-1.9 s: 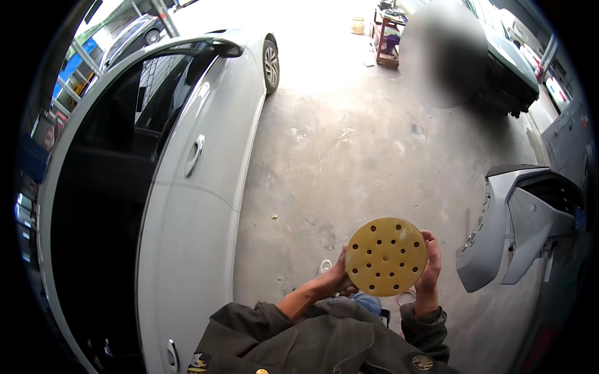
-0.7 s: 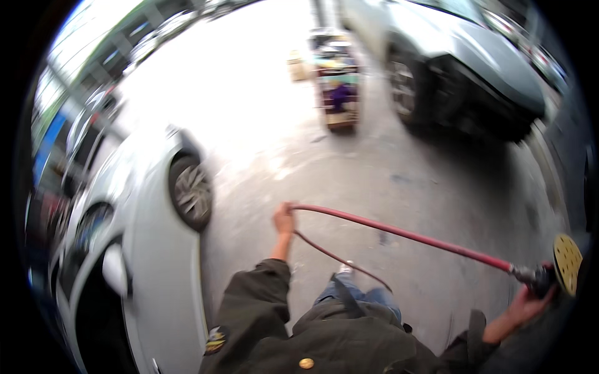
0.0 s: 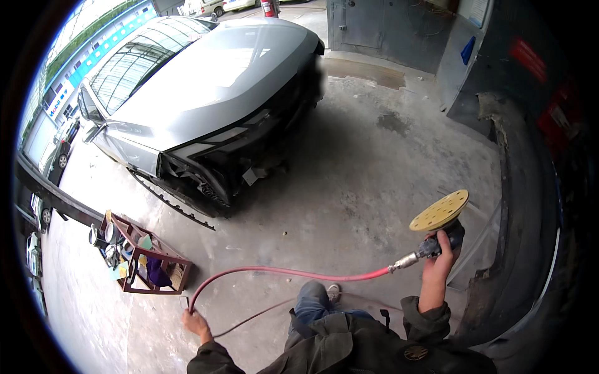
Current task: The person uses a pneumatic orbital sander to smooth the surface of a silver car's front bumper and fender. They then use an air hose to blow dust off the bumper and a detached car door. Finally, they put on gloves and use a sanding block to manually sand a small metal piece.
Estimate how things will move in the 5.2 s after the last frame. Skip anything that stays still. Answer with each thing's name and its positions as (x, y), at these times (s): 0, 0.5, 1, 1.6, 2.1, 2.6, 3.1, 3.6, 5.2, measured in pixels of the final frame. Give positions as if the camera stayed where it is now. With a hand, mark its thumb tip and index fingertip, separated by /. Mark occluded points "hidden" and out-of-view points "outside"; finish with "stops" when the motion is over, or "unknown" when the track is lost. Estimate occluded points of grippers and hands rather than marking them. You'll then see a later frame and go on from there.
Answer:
orbital sander with yellow pad: (444, 227) (441, 115) (403, 58) (382, 36) (362, 19) (326, 11) (301, 18) (289, 21) (283, 23)
red air hose: (253, 269) (315, 220) (346, 153) (358, 111) (351, 79) (345, 58) (334, 59) (332, 42) (331, 40)
left hand: (188, 308)/(186, 309) (271, 226)/(270, 227) (317, 159)/(317, 160) (342, 116)/(339, 120) (341, 84)/(339, 88) (345, 60)/(345, 64) (339, 60)/(338, 63) (337, 42)/(338, 44) (336, 38)/(338, 39)
right hand: (437, 230)/(445, 219) (447, 120)/(442, 117) (403, 58)/(407, 58) (380, 35)/(387, 35) (361, 19)/(365, 19) (327, 12)/(328, 10) (302, 18)/(302, 17) (292, 21)/(288, 20) (287, 23)/(281, 22)

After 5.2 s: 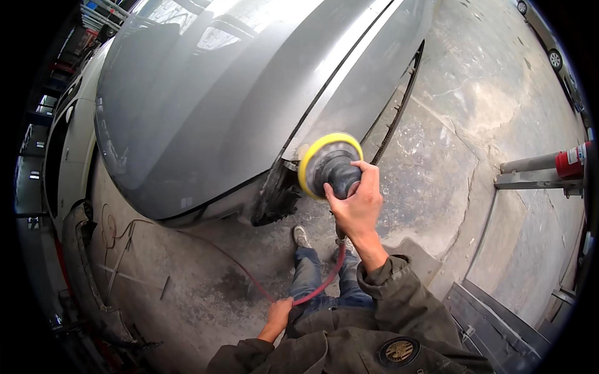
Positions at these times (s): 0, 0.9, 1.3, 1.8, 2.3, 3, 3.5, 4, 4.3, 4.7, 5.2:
orbital sander with yellow pad: (335, 170) (331, 166) (331, 167) (334, 166) (333, 165) (338, 169) (336, 166) (336, 164) (332, 167) (375, 183) (335, 168)
right hand: (331, 185)/(355, 165) (326, 181)/(350, 158) (327, 184)/(350, 162) (329, 182)/(353, 161) (328, 182)/(353, 160) (332, 185)/(356, 164) (330, 182)/(356, 161) (330, 181)/(354, 160) (329, 181)/(354, 161) (368, 194)/(395, 179) (333, 183)/(358, 164)

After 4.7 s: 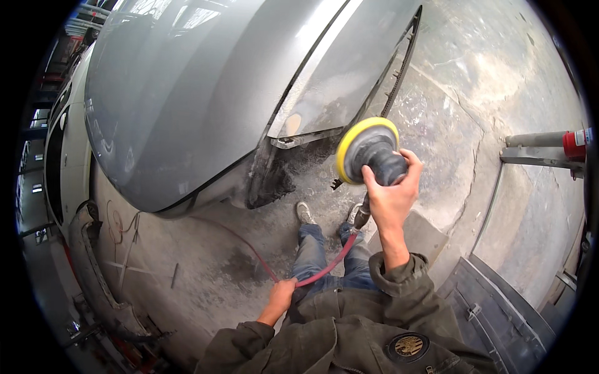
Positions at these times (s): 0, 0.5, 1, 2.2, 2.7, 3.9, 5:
orbital sander with yellow pad: (374, 157) (328, 142) (333, 146) (323, 140) (317, 136) (395, 211) (405, 220)
red air hose: (322, 273) (309, 270) (313, 271) (312, 270) (309, 268) (314, 277) (343, 265)
left hand: (294, 286)/(293, 285) (292, 286)/(291, 285) (294, 286)/(292, 285) (296, 285)/(295, 284) (297, 288)/(295, 284) (300, 270)/(298, 258) (273, 177)/(285, 137)
right hand: (368, 170)/(397, 152) (327, 159)/(354, 137) (329, 162)/(354, 141) (319, 156)/(345, 130) (313, 151)/(339, 126) (388, 219)/(413, 212) (399, 228)/(419, 224)

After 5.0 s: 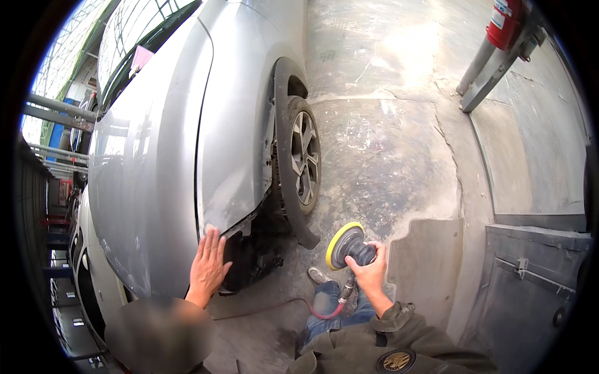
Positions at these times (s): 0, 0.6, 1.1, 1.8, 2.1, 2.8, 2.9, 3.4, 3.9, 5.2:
orbital sander with yellow pad: (352, 249) (361, 263) (340, 299) (331, 325) (309, 317) (208, 353) (207, 356) (201, 362) (155, 335) (88, 265)
red air hose: (309, 309) (315, 313) (300, 301) (286, 327) (267, 339) outside outside outside outside (86, 287)
left hand: (230, 264)/(221, 237) (217, 262)/(216, 233) (222, 247)/(221, 220) (236, 288)/(222, 266) (275, 359)/(266, 345) outside outside outside (159, 346)/(160, 345) (92, 276)/(92, 273)
right hand: (349, 258)/(370, 245) (357, 270)/(375, 264) (335, 305)/(351, 303) (325, 331)/(346, 327) (305, 324)/(325, 315) (210, 362)/(211, 349) (207, 361)/(206, 349) (200, 366)/(198, 355) (153, 338)/(152, 328) (90, 270)/(88, 269)

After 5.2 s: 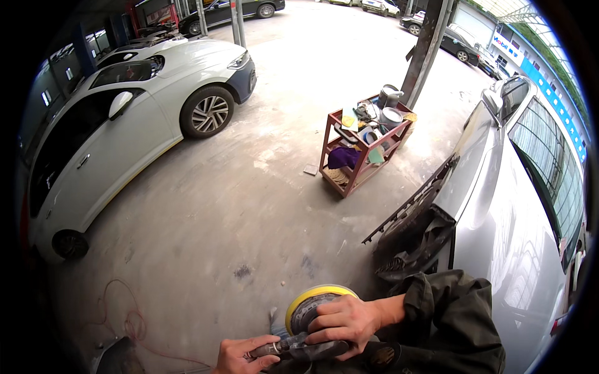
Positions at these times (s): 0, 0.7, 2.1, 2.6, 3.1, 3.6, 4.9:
orbital sander with yellow pad: (318, 323) (316, 171) (372, 109) (370, 103) hidden hidden hidden
red air hose: (136, 327) (237, 205) (223, 127) (215, 118) (215, 237) (167, 283) (104, 316)
air blow gun with red nozzle: (350, 137) (350, 137) (350, 137) (366, 126) (310, 138) (227, 163) (116, 229)
left hand: (276, 355)/(275, 337) (249, 176)/(246, 179) (272, 153)/(272, 158) (293, 127)/(286, 133) (262, 143)/(258, 153) (190, 190)/(182, 194) (102, 243)/(100, 247)
right hand: (333, 353)/(309, 340) (315, 175)/(323, 161) (373, 106)/(382, 104) (368, 127)/(370, 120) (327, 139)/(330, 139) (221, 146)/(222, 158) (94, 221)/(100, 229)

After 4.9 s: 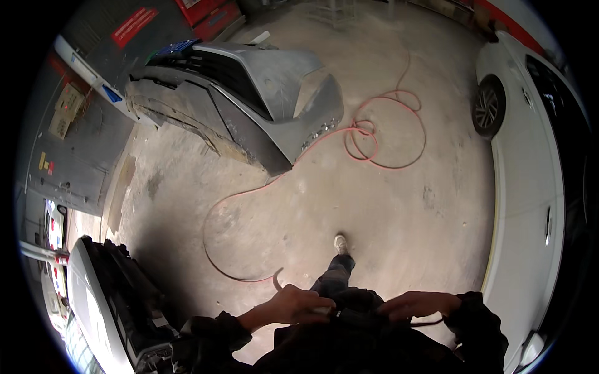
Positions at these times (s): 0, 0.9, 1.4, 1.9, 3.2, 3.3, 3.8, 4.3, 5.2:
red air hose: (208, 251) (270, 153) (298, 195) (363, 188) (392, 168) (399, 166) (410, 152) (325, 205) (321, 202)
air blow gun with red nozzle: (367, 317) (405, 163) (310, 152) (309, 107) (310, 79) (305, 93) (353, 110) (328, 139) (329, 143)
left hand: (323, 322)/(333, 306) (375, 182)/(359, 175) (355, 171)/(338, 177) (368, 215)/(364, 222) (383, 206)/(378, 218) (386, 205)/(381, 218) (390, 208)/(384, 221) (390, 208)/(384, 221) (389, 204)/(383, 213)
right hand: (390, 319)/(376, 312) (417, 138)/(396, 145) (309, 156)/(311, 155) (303, 107)/(307, 114) (301, 79)/(313, 88) (300, 92)/(313, 101) (342, 111)/(352, 121) (328, 135)/(341, 142) (330, 139)/(338, 146)

